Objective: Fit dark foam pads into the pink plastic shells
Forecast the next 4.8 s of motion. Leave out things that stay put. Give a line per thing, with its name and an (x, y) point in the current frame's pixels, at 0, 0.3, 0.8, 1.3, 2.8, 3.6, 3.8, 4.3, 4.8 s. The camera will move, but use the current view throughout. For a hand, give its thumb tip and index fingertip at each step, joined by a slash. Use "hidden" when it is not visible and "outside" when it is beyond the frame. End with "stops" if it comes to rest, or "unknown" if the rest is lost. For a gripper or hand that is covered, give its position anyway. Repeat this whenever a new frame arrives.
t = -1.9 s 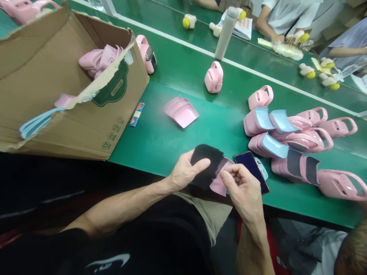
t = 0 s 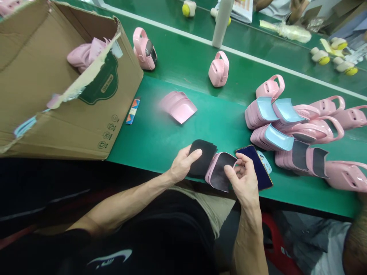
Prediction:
curved pink plastic shell: (183, 111) (183, 111) (183, 111) (183, 111) (183, 111) (183, 111) (182, 110) (240, 126) (225, 173)
left hand: (202, 150)/(207, 147) (203, 151)/(207, 148) (203, 153)/(208, 149) (201, 153)/(206, 151) (201, 154)/(207, 152) (196, 150)/(205, 149) stops
right hand: (226, 166)/(235, 155) (215, 173)/(232, 152) (219, 177)/(235, 152) (236, 187)/(236, 185) (215, 190)/(212, 176) (200, 121)/(207, 126) (191, 110)/(196, 114) (245, 118)/(253, 120) (240, 161)/(241, 164)

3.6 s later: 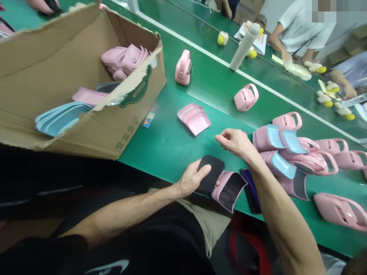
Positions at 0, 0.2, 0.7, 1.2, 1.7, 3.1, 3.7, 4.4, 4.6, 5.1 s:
stack of dark foam pads: (210, 173) (209, 172) (210, 173) (210, 173) (210, 173) (219, 175) (217, 178) (214, 177) stops
curved pink plastic shell: (198, 123) (197, 123) (259, 153) (234, 192) stops
left hand: (211, 166)/(216, 164) (211, 165)/(215, 165) (211, 165)/(214, 167) (213, 166)/(213, 167) (216, 166)/(213, 165) (222, 166)/(221, 167) (220, 170)/(222, 167) (217, 170)/(219, 168) stops
right hand: (215, 137)/(220, 143) (206, 124)/(210, 128) (263, 146)/(269, 148) (249, 183)/(249, 185) (241, 188)/(245, 196) (242, 188)/(243, 199) (231, 187)/(246, 176) (235, 189)/(244, 175) (240, 187)/(241, 176) (247, 185)/(244, 179)

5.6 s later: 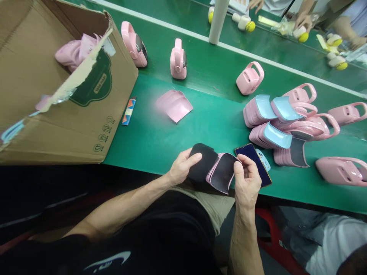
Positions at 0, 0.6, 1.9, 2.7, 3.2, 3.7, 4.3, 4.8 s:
stack of dark foam pads: (202, 163) (202, 163) (202, 163) (201, 162) (195, 157) (194, 156) (198, 159) (198, 157)
curved pink plastic shell: (179, 108) (179, 108) (179, 108) (179, 108) (179, 108) (202, 99) (226, 173) (224, 174)
left hand: (202, 154)/(207, 152) (202, 154)/(206, 151) (202, 154)/(207, 153) (201, 154)/(207, 152) (192, 145)/(199, 145) (192, 147)/(199, 147) (199, 150)/(202, 148) (202, 150)/(201, 147)
right hand: (237, 162)/(238, 157) (222, 176)/(240, 154) (236, 168)/(243, 155) (234, 164)/(247, 150) (192, 108)/(199, 114) (223, 100)/(231, 103) (238, 161)/(242, 166) (236, 161)/(243, 167)

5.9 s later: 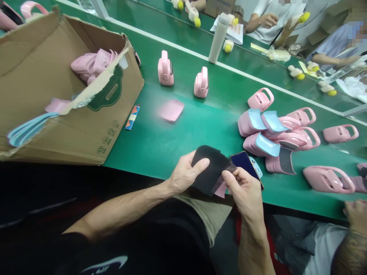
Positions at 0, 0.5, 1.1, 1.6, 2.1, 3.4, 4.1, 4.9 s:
stack of dark foam pads: (207, 169) (203, 162) (203, 164) (202, 165) stops
dark foam pad: (221, 170) (221, 178) stops
left hand: (210, 159)/(214, 153) (203, 153)/(205, 150) (204, 154)/(207, 152) (202, 155)/(206, 153) (201, 155)/(204, 153) stops
right hand: (224, 170)/(228, 183) (227, 172)/(235, 185) (224, 174)/(237, 169) (220, 175)/(235, 160) (217, 176)/(235, 159) (229, 165)/(229, 162) (230, 163)/(228, 161) (223, 172)/(236, 155)

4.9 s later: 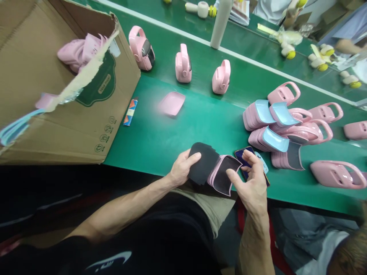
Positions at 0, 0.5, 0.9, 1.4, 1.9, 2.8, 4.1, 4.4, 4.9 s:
stack of dark foam pads: (203, 163) (202, 163) (201, 164) (199, 162) (200, 162) (208, 165) (204, 158) (208, 159) (213, 159)
dark foam pad: hidden hidden hidden hidden hidden (219, 166) (226, 175) (227, 175) (226, 178)
curved pink plastic shell: (173, 104) (173, 104) (171, 104) (221, 123) (227, 176) stops
left hand: (202, 153)/(206, 150) (200, 153)/(206, 152) (197, 153)/(205, 150) (196, 153)/(204, 150) (199, 152)/(203, 148) (210, 159)/(211, 147) (206, 150)/(204, 142) (209, 149)/(207, 143) (215, 149)/(213, 142)
right hand: (227, 169)/(242, 151) (230, 138)/(233, 139) (177, 109)/(181, 114) (222, 125)/(234, 141) (233, 174)/(242, 191) (225, 170)/(228, 183) (235, 172)/(238, 184) (237, 168)/(240, 172) (231, 164)/(234, 160)

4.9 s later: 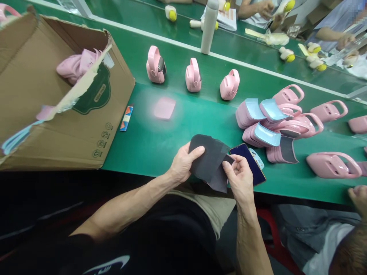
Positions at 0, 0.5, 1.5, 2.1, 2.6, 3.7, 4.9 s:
stack of dark foam pads: (206, 157) (204, 160) (198, 160) (196, 161) (194, 161) stops
curved pink plastic shell: (165, 108) (165, 108) (165, 108) (165, 108) (165, 108) (165, 110) (221, 173)
left hand: (206, 147)/(206, 141) (203, 149)/(204, 145) (198, 150)/(198, 145) (196, 151)/(196, 148) (195, 151)/(195, 148) (185, 152)/(191, 148) (192, 152)/(193, 149)
right hand: (224, 161)/(229, 158) (219, 166)/(231, 153) (215, 176)/(234, 151) (216, 165)/(232, 147) (230, 166)/(240, 154) (172, 113)/(176, 115) (228, 173)/(236, 186)

